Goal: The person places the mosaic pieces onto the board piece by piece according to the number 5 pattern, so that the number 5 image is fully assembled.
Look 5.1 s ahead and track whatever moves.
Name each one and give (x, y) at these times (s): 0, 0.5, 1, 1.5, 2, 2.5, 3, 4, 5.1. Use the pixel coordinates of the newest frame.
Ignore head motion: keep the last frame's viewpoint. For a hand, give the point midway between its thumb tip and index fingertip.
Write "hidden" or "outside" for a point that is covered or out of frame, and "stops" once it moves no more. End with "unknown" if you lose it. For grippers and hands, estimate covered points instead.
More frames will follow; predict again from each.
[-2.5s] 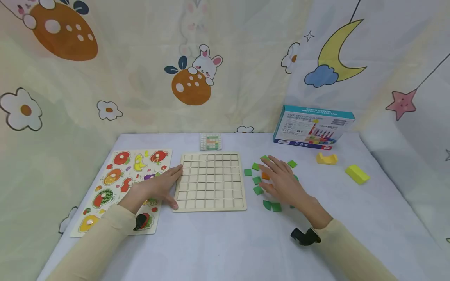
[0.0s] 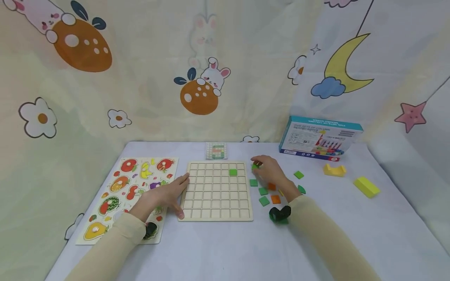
light green square tile: (255, 166) (225, 172) stops
light green square tile: (299, 175) (299, 175) (299, 175) (299, 174) (298, 173) (260, 167) (218, 171) stops
dark green quarter-circle tile: (302, 190) (302, 190) (302, 190) (302, 190) (302, 190) (302, 190) (302, 190) (302, 190) (287, 178)
right hand: (253, 166) (223, 171) (225, 170) (283, 170) (298, 173) (260, 165) (216, 170) (239, 169) (287, 177)

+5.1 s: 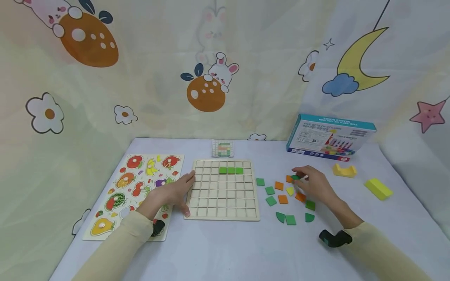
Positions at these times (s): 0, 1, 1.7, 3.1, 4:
dark green quarter-circle tile: (295, 178) (214, 170) stops
orange square tile: (289, 179) (289, 179) (289, 179) (278, 173) (215, 176)
right hand: (295, 177) (213, 169) (217, 167) (278, 173) (213, 176)

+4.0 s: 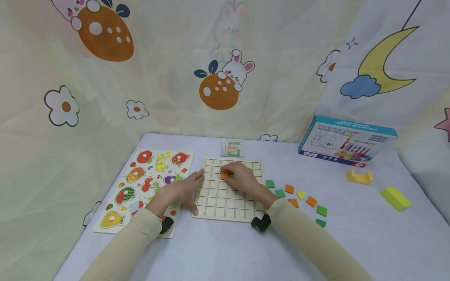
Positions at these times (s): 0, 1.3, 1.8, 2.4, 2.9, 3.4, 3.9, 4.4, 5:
orange square tile: (289, 189) (289, 188) (269, 182) (222, 185) stops
orange square tile: (293, 203) (293, 203) (293, 203) (293, 203) (293, 203) (294, 203) (294, 203) (277, 190) (232, 184)
right hand: (223, 175) (290, 187) (266, 181) (220, 185) (220, 185) (253, 184) (293, 202) (274, 189) (229, 185)

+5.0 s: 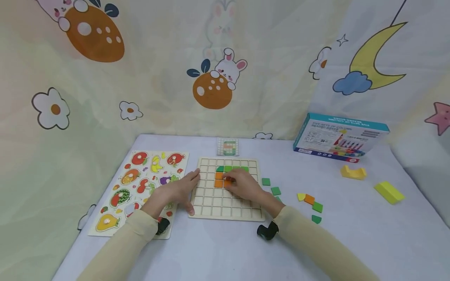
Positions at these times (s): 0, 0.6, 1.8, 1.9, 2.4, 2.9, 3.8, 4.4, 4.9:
orange square tile: (309, 199) (309, 199) (307, 196) (302, 193) (246, 184) (236, 184) stops
yellow quarter-circle tile: (301, 197) (301, 197) (301, 197) (301, 197) (301, 197) (301, 197) (301, 197) (296, 192) (266, 185)
right hand: (225, 184) (228, 184) (306, 196) (300, 192) (244, 185) (234, 184) (294, 189) (295, 192) (264, 184)

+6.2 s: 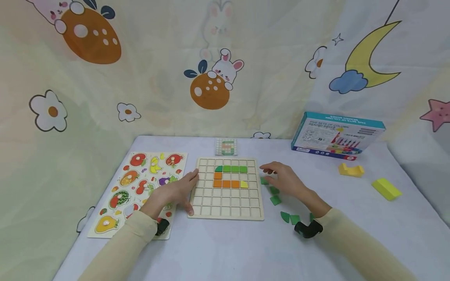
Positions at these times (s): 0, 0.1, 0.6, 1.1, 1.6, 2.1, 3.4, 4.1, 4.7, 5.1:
green square tile: (264, 180) (264, 180) (265, 181) (258, 184) (244, 192) stops
green square tile: (274, 190) (274, 190) (274, 190) (274, 190) (274, 190) (274, 190) (266, 189) (245, 202) stops
right hand: (263, 174) (269, 174) (265, 180) (257, 183) (243, 194) (244, 194) (266, 189) (245, 203) (276, 197) (285, 216)

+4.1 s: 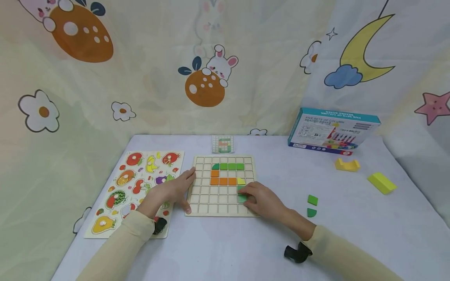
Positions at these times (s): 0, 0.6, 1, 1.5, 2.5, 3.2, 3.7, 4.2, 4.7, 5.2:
dark green quarter-circle tile: (282, 213) (282, 213) (282, 211) (266, 208) (241, 208) stops
green square tile: (272, 196) (272, 196) (272, 196) (272, 196) (272, 196) (272, 196) (272, 197) (264, 197) (234, 208) (232, 208)
right hand: (242, 200) (273, 194) (282, 212) (265, 208) (240, 208) (257, 194) (273, 199) (262, 198) (233, 208) (230, 210)

